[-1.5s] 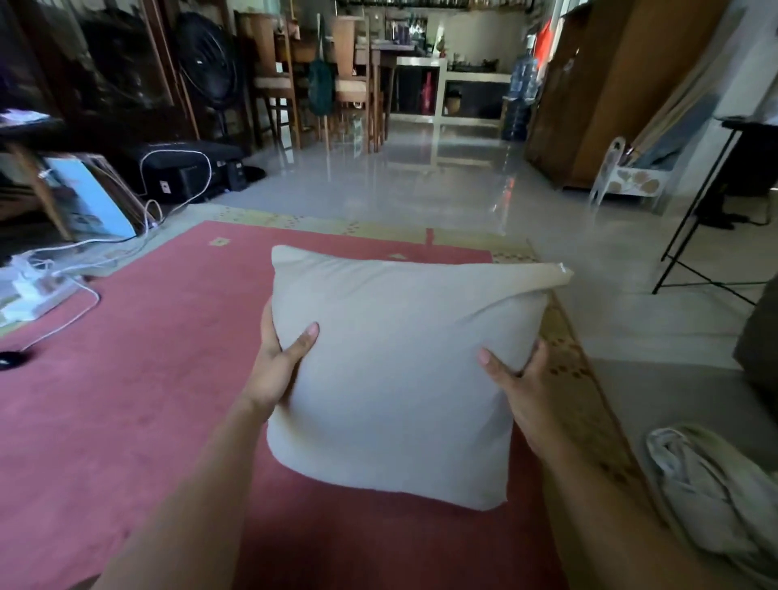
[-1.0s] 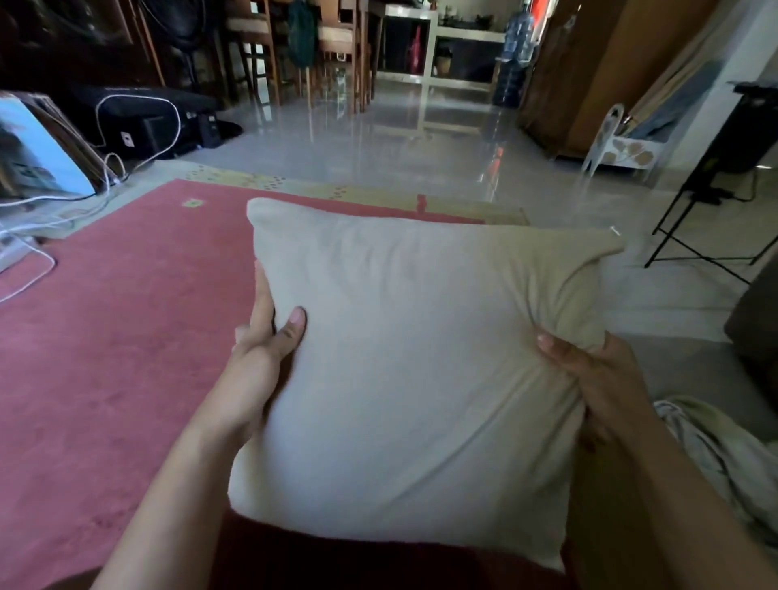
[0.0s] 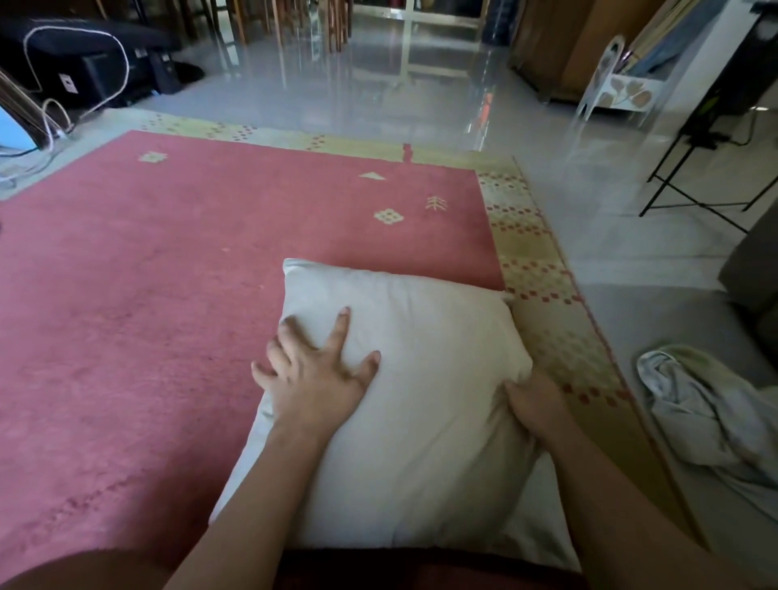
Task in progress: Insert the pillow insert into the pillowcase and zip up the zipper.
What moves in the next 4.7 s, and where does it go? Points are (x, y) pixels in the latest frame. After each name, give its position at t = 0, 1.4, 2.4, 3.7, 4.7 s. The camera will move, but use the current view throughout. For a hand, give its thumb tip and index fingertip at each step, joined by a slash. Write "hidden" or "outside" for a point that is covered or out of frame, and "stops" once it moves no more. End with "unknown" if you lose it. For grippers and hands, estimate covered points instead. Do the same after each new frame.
left hand: (376, 350)/(340, 305) (333, 291)/(331, 292) (382, 524)/(363, 392) (321, 549)/(358, 403) (310, 298)/(300, 292)
right hand: (506, 384)/(522, 373) (425, 293)/(427, 286) (422, 516)/(439, 388) (531, 513)/(502, 389) (465, 299)/(471, 287)

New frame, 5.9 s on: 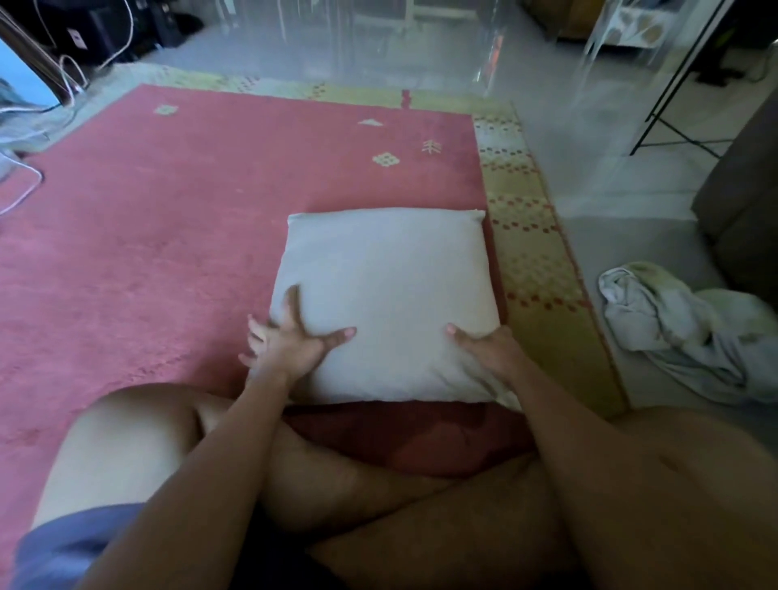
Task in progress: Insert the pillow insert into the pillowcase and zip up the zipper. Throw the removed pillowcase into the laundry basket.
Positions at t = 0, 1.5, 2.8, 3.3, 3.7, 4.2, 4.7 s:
crumpled cream and green pillowcase: (687, 328) (687, 328) (687, 328) (735, 342) (641, 276) (594, 229) (598, 248)
left hand: (360, 331)/(300, 284) (323, 383)/(344, 296) (363, 265)/(335, 234) (534, 312)/(513, 260) (549, 258)/(544, 226) (513, 220)/(502, 203) (511, 227)/(500, 212)
right hand: (445, 326)/(502, 328) (476, 387)/(440, 299) (514, 254)/(517, 239) (676, 316)/(706, 305) (605, 262)/(623, 261) (569, 234)/(576, 225) (566, 267)/(582, 252)

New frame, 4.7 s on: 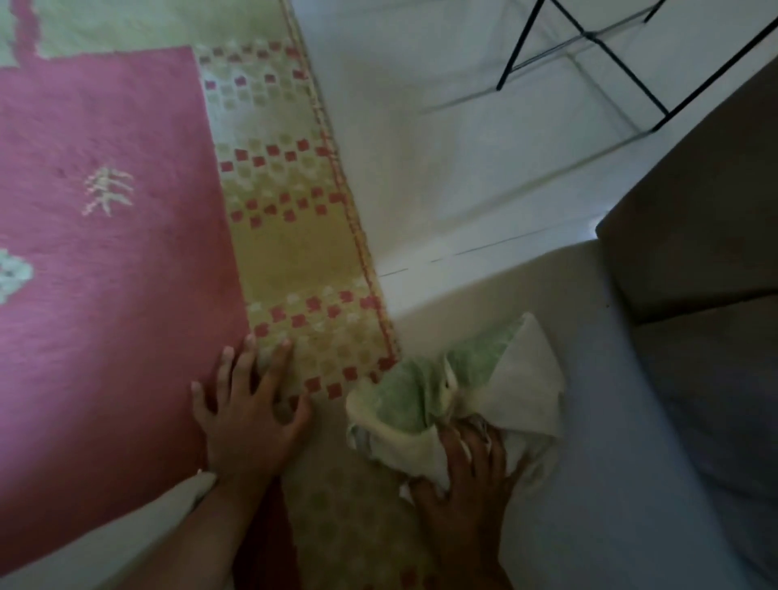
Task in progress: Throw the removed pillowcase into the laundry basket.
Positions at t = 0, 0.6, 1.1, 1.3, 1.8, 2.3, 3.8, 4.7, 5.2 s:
crumpled cream and green pillowcase: (462, 401) (455, 409) hidden hidden hidden hidden hidden outside outside

